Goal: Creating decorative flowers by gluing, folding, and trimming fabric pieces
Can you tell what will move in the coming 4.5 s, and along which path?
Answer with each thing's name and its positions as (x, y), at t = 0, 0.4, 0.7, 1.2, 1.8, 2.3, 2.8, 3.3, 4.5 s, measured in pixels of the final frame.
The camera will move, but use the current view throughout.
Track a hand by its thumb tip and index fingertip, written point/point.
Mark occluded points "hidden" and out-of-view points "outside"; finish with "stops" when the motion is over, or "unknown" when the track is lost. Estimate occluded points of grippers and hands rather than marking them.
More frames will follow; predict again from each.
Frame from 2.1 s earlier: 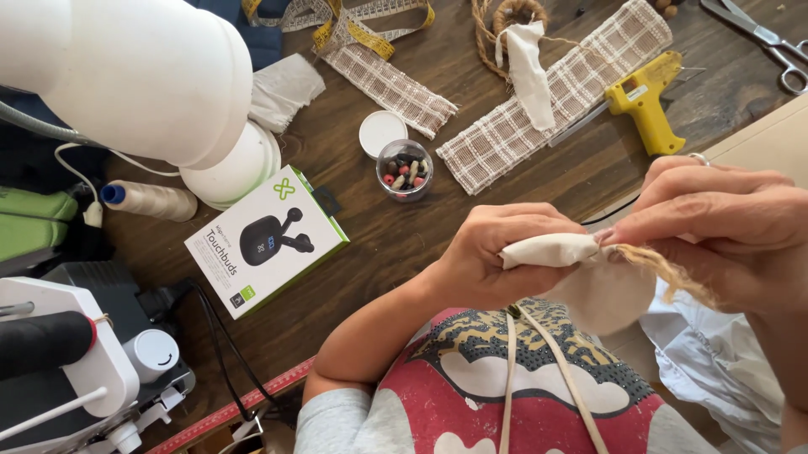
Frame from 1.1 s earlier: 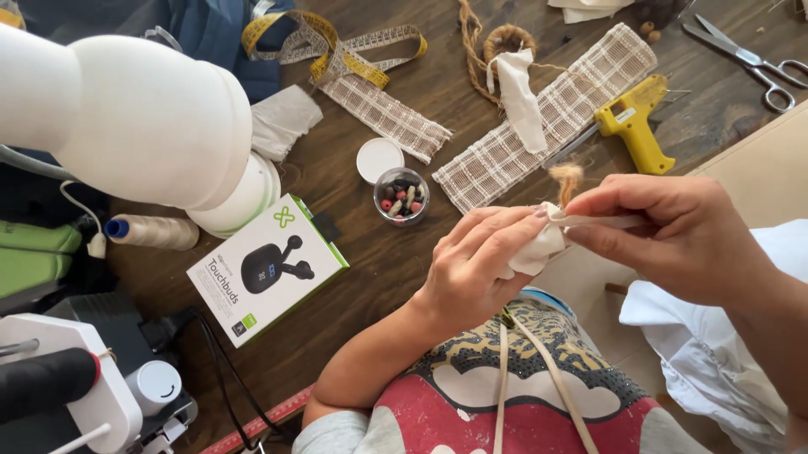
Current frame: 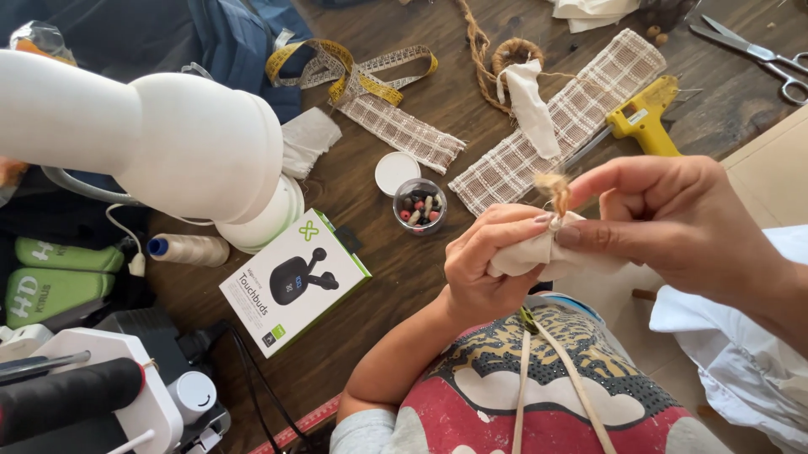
cream fabric flower with twine stem: (552, 248) (559, 253) (541, 251) (538, 287) (544, 256) (538, 272) (553, 265) (626, 199) (650, 116)
metal scissors: (761, 54) (761, 54) (761, 54) (761, 54) (761, 54) (761, 54) (761, 54) (761, 54) (744, 216)
left hand: (551, 252)/(543, 227) (542, 285)/(538, 214) (517, 232)/(522, 216) (536, 269)/(534, 254) (529, 224)/(533, 219) (526, 227)/(529, 226) (529, 228)/(529, 226) (579, 177)/(582, 186) (633, 104)/(620, 106)
right hand: (570, 236)/(564, 208) (581, 238)/(571, 216) (562, 237)/(561, 228) (546, 263)/(544, 251) (556, 243)/(550, 233) (549, 240)/(547, 240) (566, 238)/(563, 236) (752, 60)/(766, 59) (723, 318)/(713, 254)

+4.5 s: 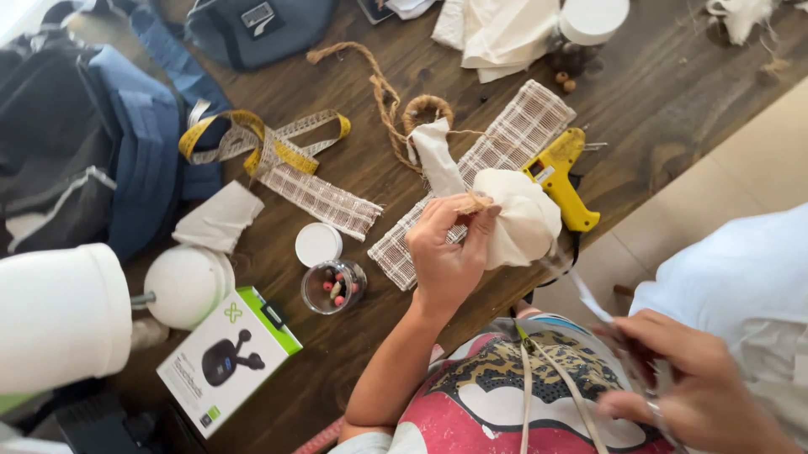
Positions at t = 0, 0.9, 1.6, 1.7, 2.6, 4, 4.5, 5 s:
cream fabric flower with twine stem: (514, 218) (493, 216) (425, 217) (421, 210) (408, 252) (494, 295) stops
metal scissors: (606, 322) (533, 266) (472, 227) (467, 224) (443, 186) stops
yellow hot glue gun: (558, 170) (558, 170) (558, 170) (558, 170) (558, 170) (580, 276) (582, 278) (585, 281)
left hand: (496, 208)/(488, 206) (458, 224)/(466, 222) (403, 197)/(405, 201) (397, 192)/(396, 196) (389, 263)/(395, 263) (454, 269)/(469, 268) (461, 270)/(477, 267) (458, 274)/(478, 269)
right hand: (602, 411)/(604, 333) (537, 335)/(550, 279) (484, 291)/(473, 256) (482, 286)/(473, 254) (416, 271)/(414, 248) (577, 307)/(561, 308) (570, 308)/(582, 323) (571, 309)/(582, 326)

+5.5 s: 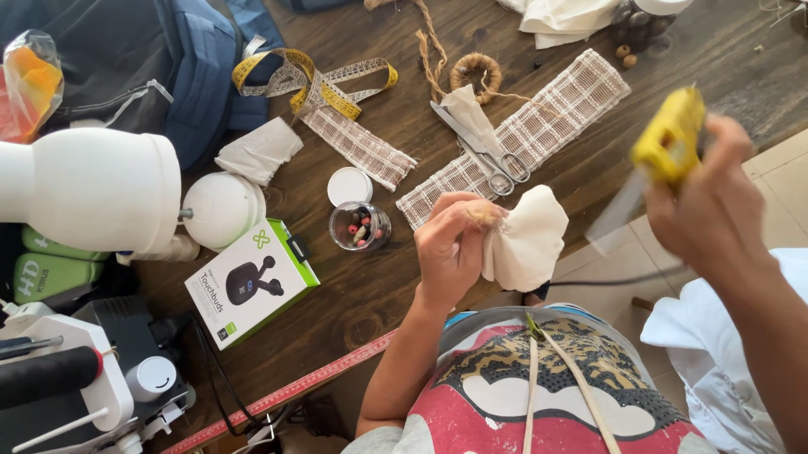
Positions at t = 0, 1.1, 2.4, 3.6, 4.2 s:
cream fabric flower with twine stem: (520, 237) (516, 214) (530, 294) (521, 186) (516, 174)
yellow hot glue gun: (670, 139) (643, 118) stops
left hand: (486, 214)/(497, 222) (488, 201)/(495, 208) (545, 244)/(550, 246) (526, 221)/(510, 194) (520, 196)/(510, 198)
right hand: (659, 184)/(714, 125) (515, 207)/(523, 207) (547, 250)/(544, 251) (550, 207)/(553, 213) (540, 209)/(556, 192)

